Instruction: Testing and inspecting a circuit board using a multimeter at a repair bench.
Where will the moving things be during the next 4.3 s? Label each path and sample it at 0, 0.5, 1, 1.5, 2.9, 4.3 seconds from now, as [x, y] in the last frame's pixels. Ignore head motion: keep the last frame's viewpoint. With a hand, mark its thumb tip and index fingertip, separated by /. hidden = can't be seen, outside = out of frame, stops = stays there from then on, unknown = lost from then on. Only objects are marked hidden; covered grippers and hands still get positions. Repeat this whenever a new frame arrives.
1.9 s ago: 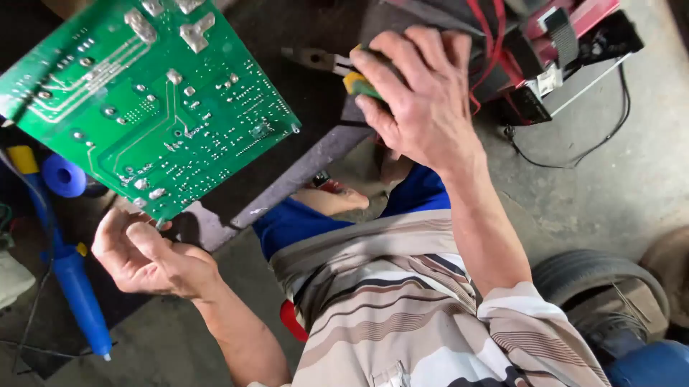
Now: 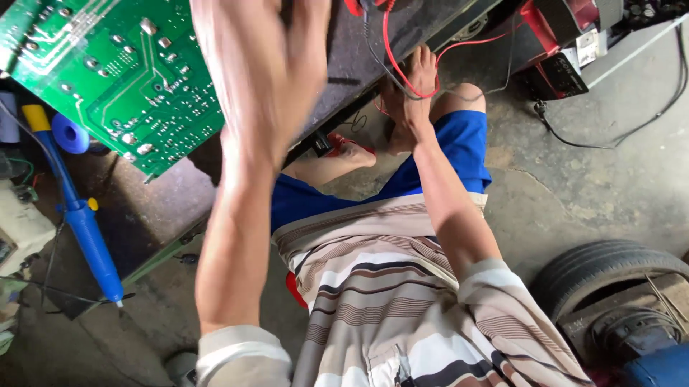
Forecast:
grey analog multimeter: hidden hidden [368, 155] [212, 249] [116, 201] hidden
analog multimeter's pair of test leads: hidden hidden hidden [350, 206] [297, 201] hidden
right hand: [385, 76]/[401, 57] [396, 71]/[388, 76] [364, 179]/[374, 154] [334, 215]/[325, 208] [281, 210]/[280, 204] [446, 54]/[445, 53]

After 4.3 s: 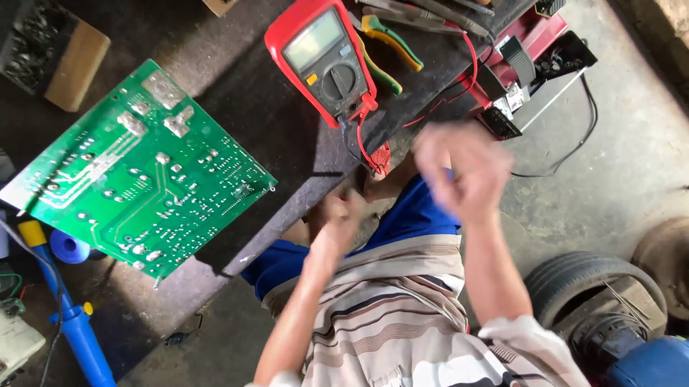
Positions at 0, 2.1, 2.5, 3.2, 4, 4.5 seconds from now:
red digital multimeter: [323, 59] [77, 305] [75, 304] [75, 304] [71, 310] [69, 307]
grey test probe with red lead: hidden [389, 201] [350, 192] [366, 200] [332, 230] [351, 224]
grey test probe with black lead: hidden [386, 148] [347, 168] [373, 182] [335, 212] [360, 207]
left hand: [356, 194]/[348, 200] [83, 331]/[34, 326] outside unknown
right hand: [416, 156]/[415, 154] [486, 264]/[456, 226] [412, 261]/[419, 231] [436, 263]/[425, 245] [400, 286]/[402, 262] [428, 286]/[426, 262]

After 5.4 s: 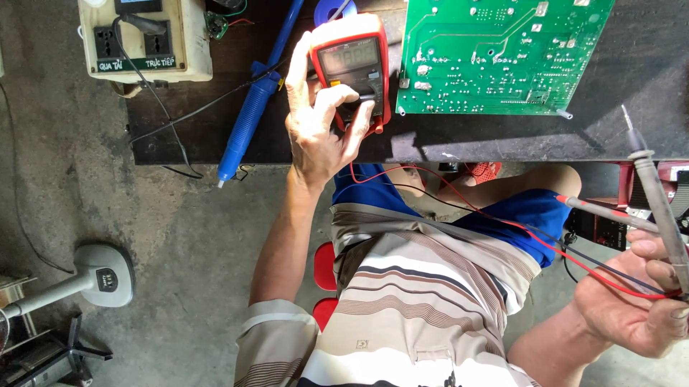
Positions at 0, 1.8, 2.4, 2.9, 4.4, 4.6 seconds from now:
red digital multimeter: [351, 75] [492, 118] outside outside stops
grey test probe with red lead: [614, 215] outside outside [573, 245] [585, 172] [609, 155]
grey test probe with black lead: [659, 202] outside [665, 296] [522, 223] [375, 174] [369, 149]
left hand: [368, 100]/[355, 95] [444, 128]/[468, 118] outside [523, 258]/[538, 234] [396, 144]/[396, 131] [389, 129]/[391, 96]
right hand: [686, 309]/[643, 282] outside outside [596, 332]/[572, 318] [606, 184]/[594, 171] [624, 172]/[613, 157]

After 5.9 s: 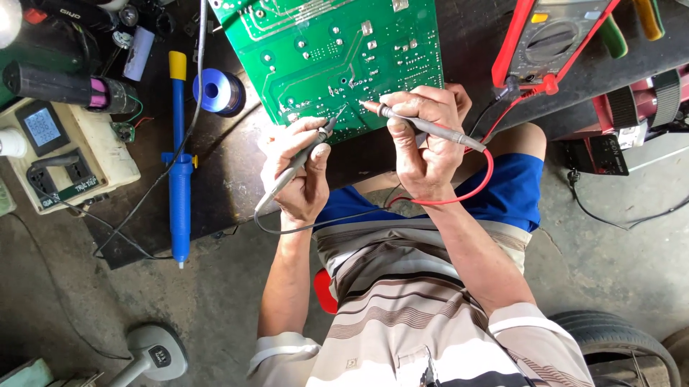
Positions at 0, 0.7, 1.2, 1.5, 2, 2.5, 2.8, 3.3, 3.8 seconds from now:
grey test probe with red lead: [425, 126] [424, 123] [421, 122] [426, 123] [429, 123] [425, 116] stops
grey test probe with black lead: [295, 164] [297, 163] [298, 162] [297, 166] [302, 165] [307, 172] stops
left hand: [324, 141]/[320, 131] [328, 141]/[321, 132] [329, 140]/[323, 131] [330, 137]/[325, 129] [331, 136]/[326, 130] [336, 141]/[330, 137] [339, 140]/[333, 137] [344, 141]/[338, 140] [342, 145]/[334, 139]
right hand: [389, 119]/[393, 112] [387, 114]/[390, 106] [385, 111]/[389, 107] [386, 111]/[387, 111] [392, 109]/[394, 109] [384, 103]/[392, 103] [383, 103]/[392, 102] [384, 101]/[388, 101] [390, 104]/[396, 104]

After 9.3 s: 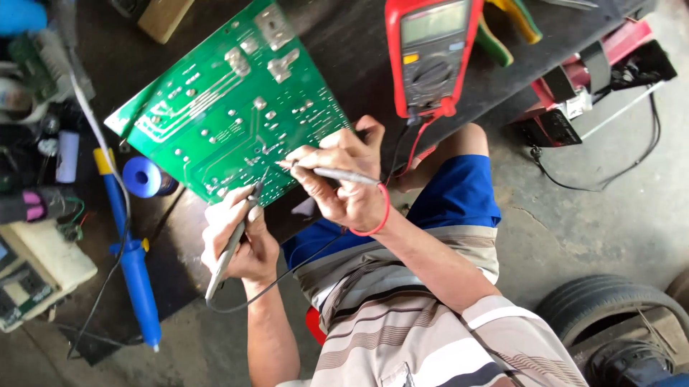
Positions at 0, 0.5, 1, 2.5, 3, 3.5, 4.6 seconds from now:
grey test probe with red lead: [332, 172] [331, 173] [329, 174] [333, 173] [348, 168] [358, 179] [352, 186]
grey test probe with black lead: [234, 243] [242, 240] [238, 242] [234, 245] [235, 246] [225, 268] [228, 262]
left hand: [261, 204]/[250, 202] [265, 201]/[257, 202] [262, 200]/[253, 191] [259, 203]/[255, 196] [258, 206]/[251, 199] [250, 235]/[238, 227] [255, 230]/[246, 220]
right hand: [292, 165]/[296, 167] [286, 169]/[297, 167] [280, 169]/[294, 170] [286, 165]/[296, 169] [297, 168]/[310, 169] [312, 173]/[329, 175] [308, 185]/[321, 181]

